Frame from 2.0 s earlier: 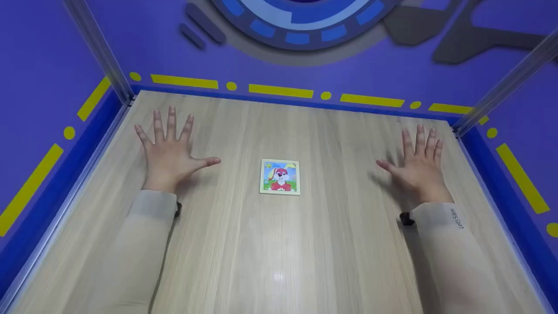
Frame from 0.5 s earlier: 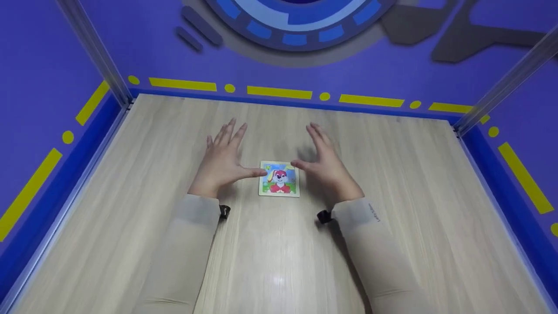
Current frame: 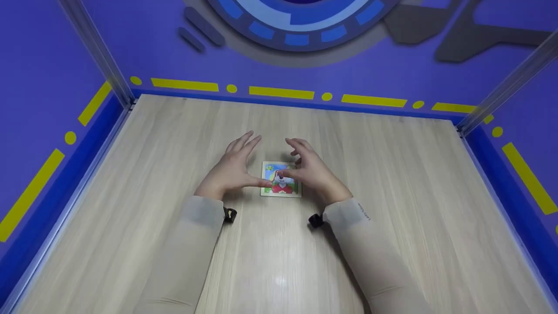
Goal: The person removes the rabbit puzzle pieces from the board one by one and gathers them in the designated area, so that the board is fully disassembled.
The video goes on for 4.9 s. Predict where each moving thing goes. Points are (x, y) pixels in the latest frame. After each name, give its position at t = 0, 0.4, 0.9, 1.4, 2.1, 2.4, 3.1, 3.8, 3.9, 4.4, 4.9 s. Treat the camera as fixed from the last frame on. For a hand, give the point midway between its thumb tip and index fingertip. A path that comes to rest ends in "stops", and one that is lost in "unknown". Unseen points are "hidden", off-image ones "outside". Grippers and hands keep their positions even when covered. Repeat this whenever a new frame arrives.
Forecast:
blue and green corner puzzle piece: (270, 169) (270, 169) (270, 169) (270, 169) (270, 169) (270, 169) (271, 169) (273, 168) (273, 168) (273, 167) (293, 161)
left hand: (270, 163) (271, 177) (271, 183) stops
right hand: (284, 159) (276, 173) (275, 177) (275, 178) (276, 178) (276, 176) (276, 176) (276, 173) (276, 172) (278, 170) (300, 161)

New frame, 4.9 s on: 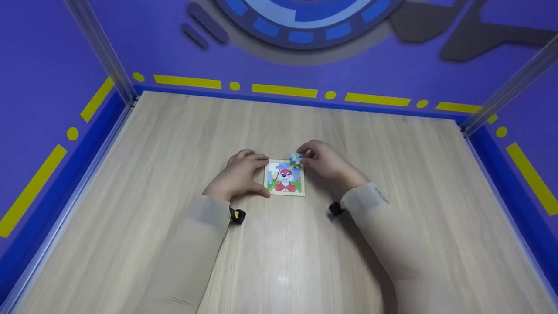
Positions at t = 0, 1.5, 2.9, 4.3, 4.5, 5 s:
blue and green corner puzzle piece: (296, 159) hidden (334, 152) stops
blue and red edge puzzle piece: (284, 167) (284, 167) (283, 166) (288, 162) (294, 164) (321, 153)
right hand: (303, 159) (310, 154) (282, 171) (289, 164) (294, 167) (322, 156)

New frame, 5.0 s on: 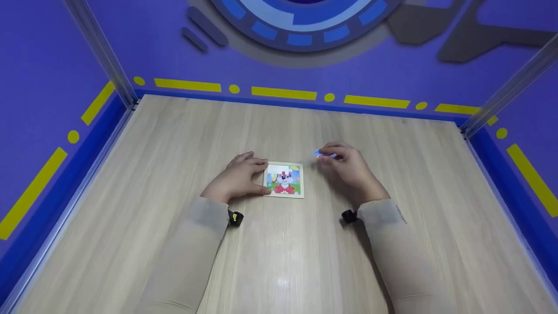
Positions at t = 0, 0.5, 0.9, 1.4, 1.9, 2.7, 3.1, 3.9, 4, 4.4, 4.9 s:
blue and red edge puzzle piece: (320, 155) (344, 151) (348, 153) stops
right hand: (321, 158) (349, 153) (355, 154) (355, 155) (352, 153) (303, 163) (297, 174) (293, 179) (293, 179) (293, 179) (294, 174)

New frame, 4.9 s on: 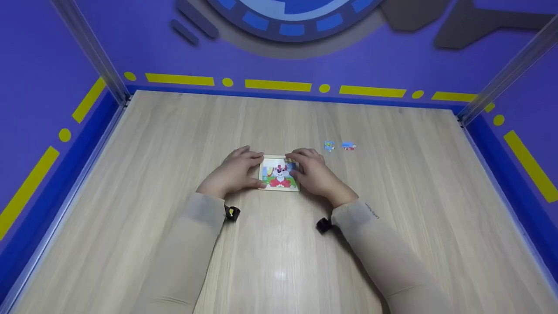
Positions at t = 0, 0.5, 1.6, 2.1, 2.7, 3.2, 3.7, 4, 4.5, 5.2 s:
blue and yellow corner puzzle piece: (291, 164) (293, 163) (318, 152) (358, 146) (366, 147) stops
right hand: (291, 167) (292, 166) (322, 151) (363, 147) (370, 149) (369, 146) (322, 147) (298, 148) (277, 168) (275, 175)

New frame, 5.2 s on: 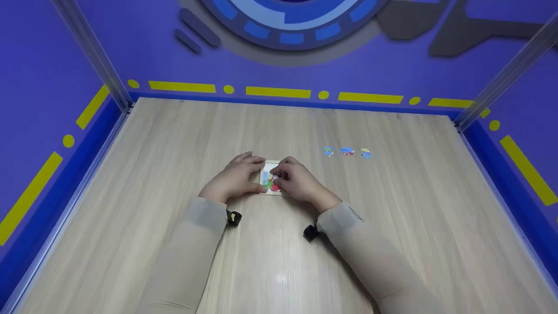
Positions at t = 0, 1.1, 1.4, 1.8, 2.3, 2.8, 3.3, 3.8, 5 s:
blue puzzle piece with yellow ear: (269, 176) (269, 176) (269, 176) (272, 173) (299, 168) (322, 167) (331, 169) stops
right hand: (276, 180) (276, 179) (276, 179) (280, 176) (306, 168) (329, 169) (336, 170) (337, 171) (286, 172)

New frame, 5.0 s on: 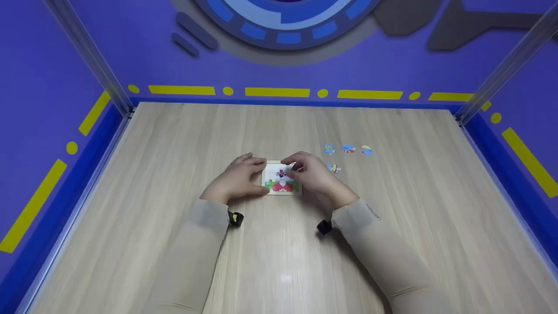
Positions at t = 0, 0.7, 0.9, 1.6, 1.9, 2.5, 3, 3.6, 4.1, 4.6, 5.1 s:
rabbit face puzzle piece: (282, 176) (282, 176) (283, 176) (282, 175) (283, 175) (282, 175) (300, 172) (336, 162) (352, 165) stops
right hand: (288, 171) (284, 178) (284, 179) (284, 179) (285, 179) (286, 177) (304, 173) (340, 164) (356, 165) (356, 168) (353, 163)

